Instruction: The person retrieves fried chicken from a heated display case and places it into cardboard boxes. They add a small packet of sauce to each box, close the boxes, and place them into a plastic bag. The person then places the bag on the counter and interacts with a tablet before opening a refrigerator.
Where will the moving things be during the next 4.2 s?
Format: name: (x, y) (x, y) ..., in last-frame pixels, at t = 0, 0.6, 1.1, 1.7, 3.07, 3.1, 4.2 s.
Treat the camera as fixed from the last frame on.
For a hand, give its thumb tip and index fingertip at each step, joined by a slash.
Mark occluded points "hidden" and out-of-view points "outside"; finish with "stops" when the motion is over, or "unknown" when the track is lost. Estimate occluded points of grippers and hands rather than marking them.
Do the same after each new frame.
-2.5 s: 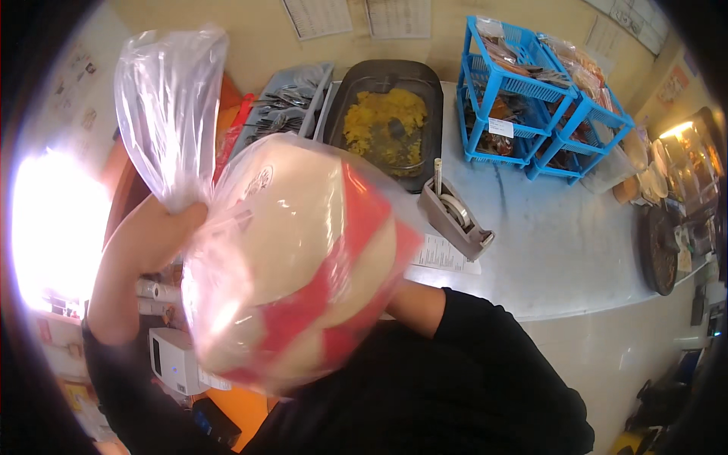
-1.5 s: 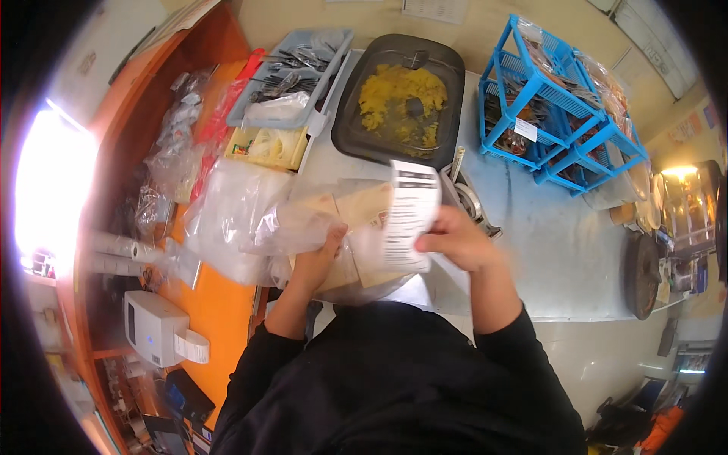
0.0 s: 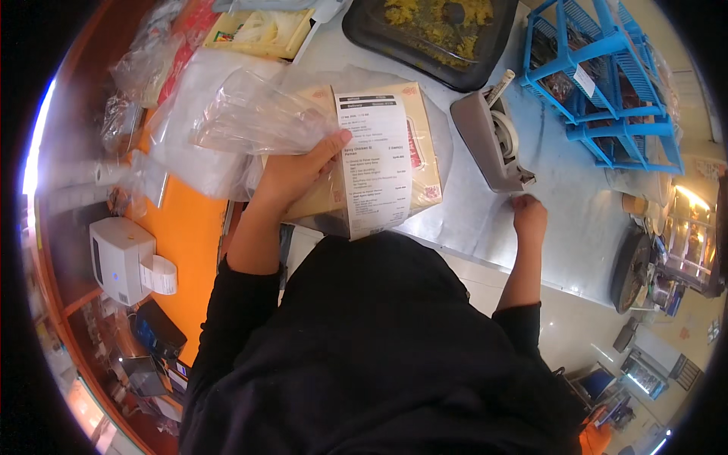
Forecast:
printed order receipt: (375, 165) (378, 162) (380, 151) (375, 153) (380, 168) (381, 167) (383, 177)
left hand: (347, 136)/(337, 145) (351, 145)/(334, 136) (357, 153)/(342, 150) (346, 148)/(337, 146) (328, 164)/(327, 140) (330, 158)/(323, 135) (339, 159)/(337, 156)
right hand: (519, 199)/(518, 201) (375, 105)/(380, 78) (285, 30)/(285, 28) (268, 2)/outside (349, 149)/(341, 139) (350, 148)/(343, 139) (375, 138)/(377, 138)

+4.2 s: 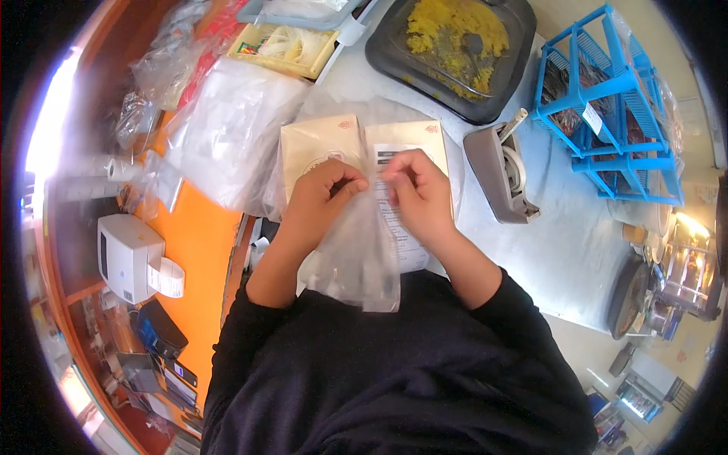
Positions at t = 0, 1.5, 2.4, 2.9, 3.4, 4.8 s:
clear plastic bag of cardboard food boxes: (362, 184) (377, 164) (377, 164) (360, 172) (380, 153) (192, 266)
printed order receipt: (398, 207) (393, 216) (393, 216) (418, 187) (444, 186) hidden
small white label sticker: hidden (178, 282) (179, 315) (450, 160) hidden hidden
left hand: (357, 185)/(355, 182) (179, 279)/(172, 269) (181, 311)/(176, 299) (392, 284)/(404, 254) (390, 269)/(384, 242) (166, 368)/(156, 372)
right hand: (393, 169)/(394, 169) (162, 274)/(164, 272) (176, 318)/(175, 315) (445, 158)/(463, 153) (470, 135)/(483, 106) (112, 270)/(126, 274)

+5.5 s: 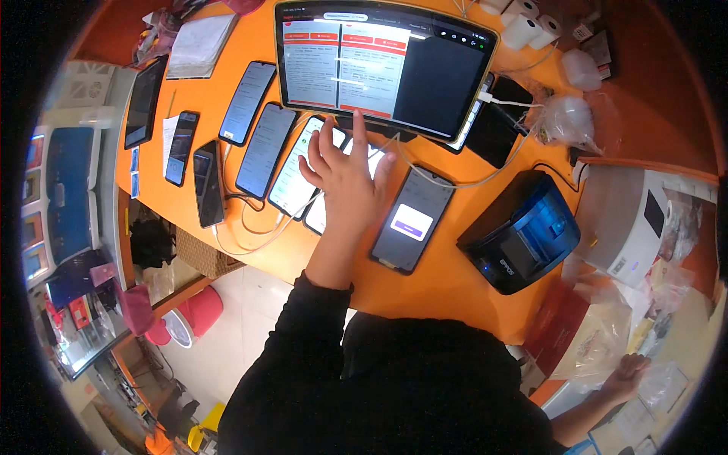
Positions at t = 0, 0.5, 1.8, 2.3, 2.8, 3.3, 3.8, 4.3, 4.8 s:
left hand: (389, 154)/(361, 115) (399, 215)/(388, 174) (396, 351)/(379, 334) (375, 424)/(376, 422) (329, 427)/(331, 423) (288, 423)/(294, 420) (243, 413)/(248, 412) (169, 388)/(172, 388) (120, 364)/(119, 363)
right hand: (645, 366)/(637, 368) (639, 371)/(641, 356) (603, 414)/(624, 394) outside outside outside (144, 416)/(147, 414) (121, 382)/(123, 384) (109, 362)/(109, 361)

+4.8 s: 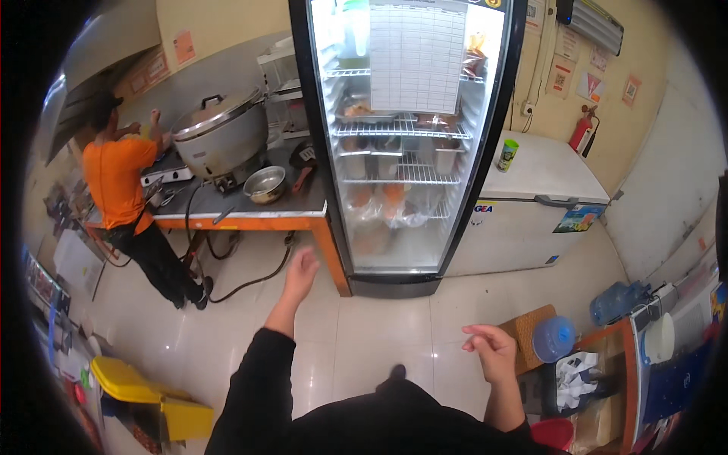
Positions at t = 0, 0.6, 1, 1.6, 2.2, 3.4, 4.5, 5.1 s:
glass refrigerator door: (404, 139) (413, 133) (440, 117) (571, 205) (574, 231) (549, 168) hidden hidden
small clear packet of brown sauce: hidden hidden hidden (412, 101) (389, 90) (357, 294) hidden hidden
left hand: (323, 264)/(317, 251) (341, 157)/(325, 143) (315, 164)/(319, 167) (409, 121)/(404, 119) (381, 88)/(383, 88) (346, 276)/(347, 279) unknown
right hand: (479, 335)/(474, 330) (439, 236)/(437, 230) (384, 241)/(399, 232) (392, 314)/(450, 321) (494, 367)/(486, 349) (390, 315)/(429, 324) unknown

